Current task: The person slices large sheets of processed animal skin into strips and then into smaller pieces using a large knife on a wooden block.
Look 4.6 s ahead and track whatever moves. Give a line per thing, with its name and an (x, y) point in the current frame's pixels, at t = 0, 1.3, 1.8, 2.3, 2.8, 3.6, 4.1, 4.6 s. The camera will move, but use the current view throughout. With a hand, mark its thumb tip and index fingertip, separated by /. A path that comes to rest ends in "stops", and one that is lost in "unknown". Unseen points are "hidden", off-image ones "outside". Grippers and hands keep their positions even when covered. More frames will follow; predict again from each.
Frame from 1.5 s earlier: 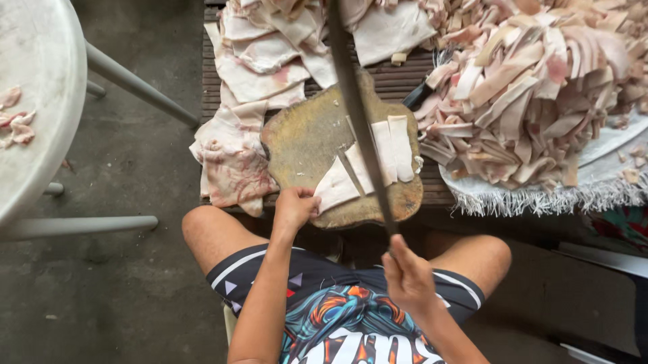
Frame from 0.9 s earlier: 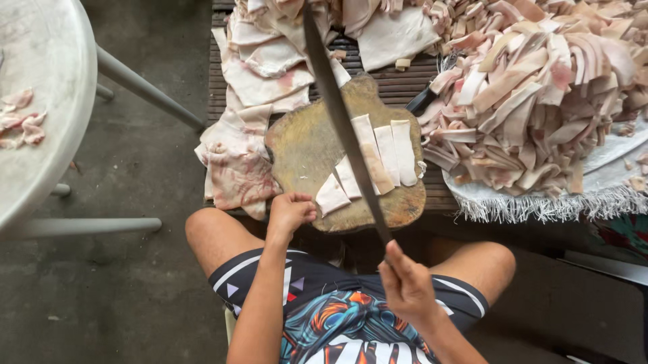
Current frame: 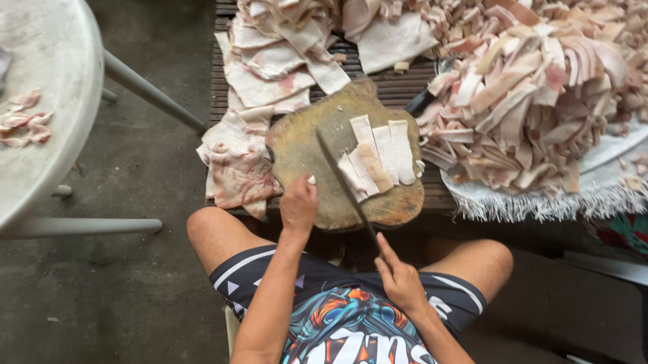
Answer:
large machete-like knife: (352, 200) (332, 154) (345, 177) (457, 160) (420, 162) (567, 121) (439, 143) (443, 139)
tapered piece of skin in strips: (377, 160) (377, 160) (377, 160) (388, 137) (395, 116) hidden hidden hidden
folded cream-tan skin piece: hidden hidden hidden (366, 6) (366, 6) (366, 6) (366, 6) (354, 21)
left hand: (313, 185)/(309, 176) (301, 190)/(304, 192) (324, 181)/(315, 181) (410, 165)/(369, 134) (377, 155)/(364, 133) (494, 33)/(496, 41) (376, 48)/(360, 45) (368, 41)/(362, 45)
right hand: (379, 264)/(383, 234) (369, 255)/(372, 224) (372, 248)/(373, 220) (442, 234)/(459, 208) (422, 228)/(434, 202) (476, 182)/(491, 163) (431, 186)/(439, 172) unknown

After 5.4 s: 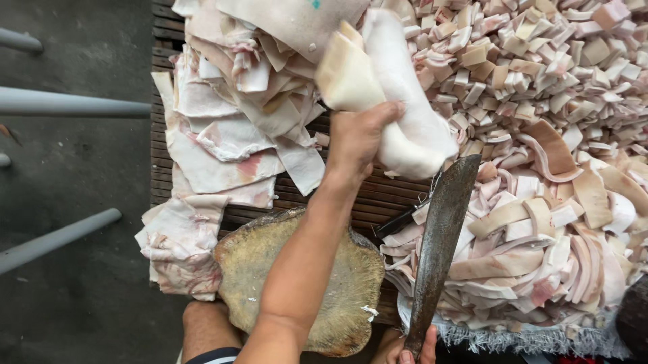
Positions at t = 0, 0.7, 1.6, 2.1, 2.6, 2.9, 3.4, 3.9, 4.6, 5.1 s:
large machete-like knife: (438, 258) (377, 298) outside outside outside outside outside outside outside outside
square white skin sheet: (405, 106) (311, 309) (298, 304) (293, 345) (306, 332) (322, 341) (306, 335) (310, 320) (308, 322) (309, 314)
folded cream-tan skin piece: (349, 77) (234, 314) outside stops
left hand: (396, 111)/(394, 106) (266, 306)/(263, 280) (351, 319)/(353, 310) outside/(351, 343) outside/(243, 342) outside/(292, 347) (280, 343)/(282, 322) (281, 319)/(284, 298) (265, 320)/(261, 295) (284, 314)/(281, 293)
right hand: (398, 338)/(417, 314) outside/(384, 349) outside outside outside outside outside outside outside outside

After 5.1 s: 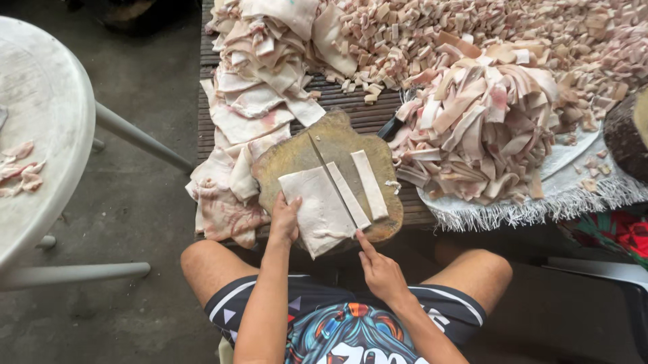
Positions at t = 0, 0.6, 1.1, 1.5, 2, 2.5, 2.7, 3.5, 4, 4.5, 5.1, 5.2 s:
large machete-like knife: (340, 198) (344, 193) (371, 192) (343, 196) (344, 198) (334, 180) (338, 204) (333, 190) (336, 151) (342, 149) (380, 164) (412, 159)
square white skin sheet: (322, 207) (326, 201) (312, 201) (314, 200) (315, 202) (308, 200) (309, 203) (334, 192) (328, 188) (334, 188) (336, 177) (345, 176)
left hand: (303, 199)/(298, 187) (303, 194)/(298, 183) (287, 207)/(281, 196) (288, 214)/(282, 204) (284, 220)/(281, 212) (286, 220)/(281, 213) (286, 219)/(282, 211) (300, 213)/(299, 212) (302, 213)/(303, 214) (290, 215)/(292, 216) (348, 173)/(302, 169) (377, 172)/(325, 158)
right hand: (362, 255)/(361, 227) (365, 252)/(366, 225) (382, 242)/(386, 215) (363, 253)/(364, 224) (360, 256)/(362, 228) (355, 260)/(360, 232) (357, 255)/(358, 228) (355, 259)/(355, 232) (358, 263)/(366, 237) (366, 261)/(372, 231) (390, 245)/(400, 215) (407, 242)/(421, 213)

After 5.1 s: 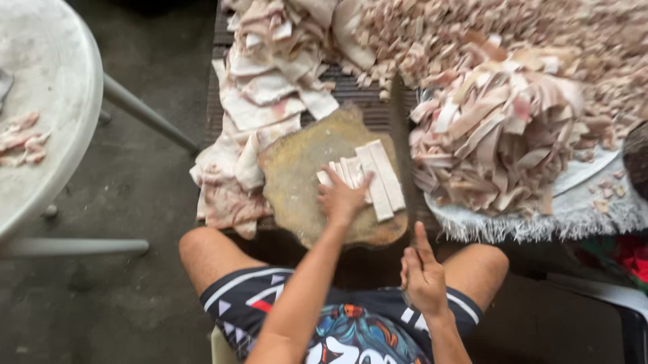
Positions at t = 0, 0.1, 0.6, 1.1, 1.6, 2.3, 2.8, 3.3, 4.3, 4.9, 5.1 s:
large machete-like knife: (405, 172) (439, 170) (427, 192) (405, 205) (410, 202) (425, 194) (397, 173) (411, 164) (371, 188) (377, 191) (392, 158)
square white skin sheet: (360, 182) (371, 182) (360, 175) (345, 165) (334, 173) hidden hidden hidden hidden hidden hidden
long narrow white skin piece: (317, 100) (317, 100) (317, 100) (317, 100) (317, 100) (317, 100) (327, 105) (324, 76) (320, 193) (317, 197) (323, 200)
left hand: (370, 177)/(322, 167) (400, 179)/(347, 158) (374, 184)/(348, 148) (340, 180)/(317, 155) (334, 183)/(335, 176) (404, 114)/(405, 109) (333, 117)/(322, 124) (332, 88)/(332, 81) (286, 204)/(287, 193) (290, 210)/(291, 197) (288, 211)/(290, 199)
right hand: (407, 256)/(420, 227) (425, 255)/(442, 226) (419, 260)/(433, 235) (407, 262)/(417, 237) (410, 262)/(420, 237) (423, 253)/(435, 232) (393, 234)/(405, 216) (402, 222)/(416, 204) (392, 264)/(397, 235) (395, 273)/(400, 243) (392, 274)/(407, 251)

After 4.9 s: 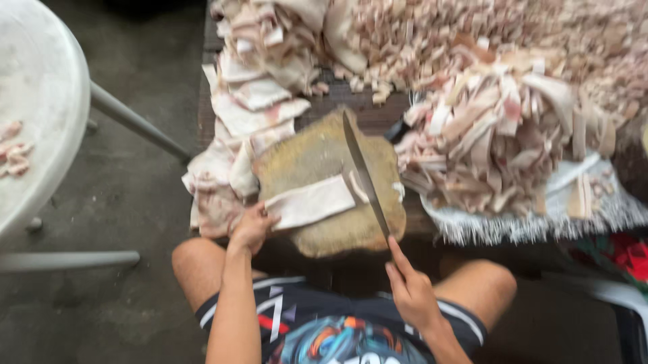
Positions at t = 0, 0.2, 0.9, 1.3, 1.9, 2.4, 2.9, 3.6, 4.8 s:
large machete-like knife: (371, 194) (386, 161) (332, 204) (358, 157) (353, 195) (357, 166) (336, 202) (332, 191) (461, 172)
long narrow white skin piece: (310, 202) (316, 205) (317, 201) (317, 201) (337, 199) (344, 194) (346, 192) (349, 185) (371, 155)
left hand: (282, 216)/(283, 203) (281, 218)/(282, 205) (286, 218)/(286, 204) (290, 221)/(290, 206) (305, 205)/(303, 206) (325, 225)/(313, 219) (322, 228)/(314, 224) (299, 201)/(297, 205) (379, 159)/(364, 137)
right hand: (393, 276)/(397, 245) (391, 279)/(406, 255) (354, 266)/(356, 238) (366, 272)/(375, 245) (368, 258)/(373, 228) (381, 266)/(390, 229) (354, 263)/(356, 233) (356, 262)/(357, 232) (442, 253)/(463, 230)

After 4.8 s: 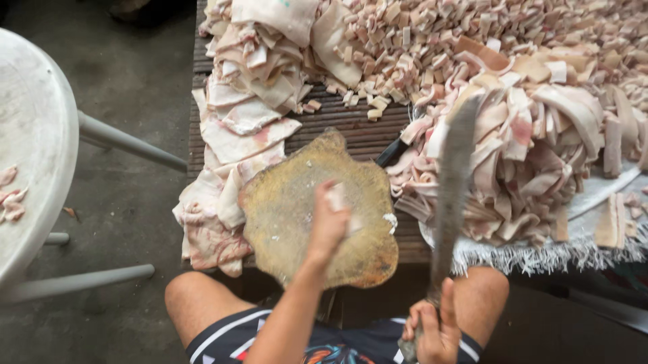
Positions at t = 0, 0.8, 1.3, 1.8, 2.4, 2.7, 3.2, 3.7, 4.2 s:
large machete-like knife: (450, 212) (375, 181) hidden hidden (393, 198) (372, 233) (339, 241) (332, 236) (325, 230)
skin sheet with pink stain: (333, 48) (333, 48) (333, 58) (307, 82) (317, 201) (314, 220) (320, 243) (323, 243) (314, 246)
left hand: (354, 203)/(337, 176) (322, 96)/(321, 94) (344, 69)/(345, 83) (308, 108)/(309, 98) (290, 206)/(278, 186) (293, 209)/(290, 202) (290, 253)/(286, 238) (294, 256)/(291, 243) (297, 252)/(292, 240)
right hand: (427, 308)/(451, 282) (374, 237)/(386, 219) unknown

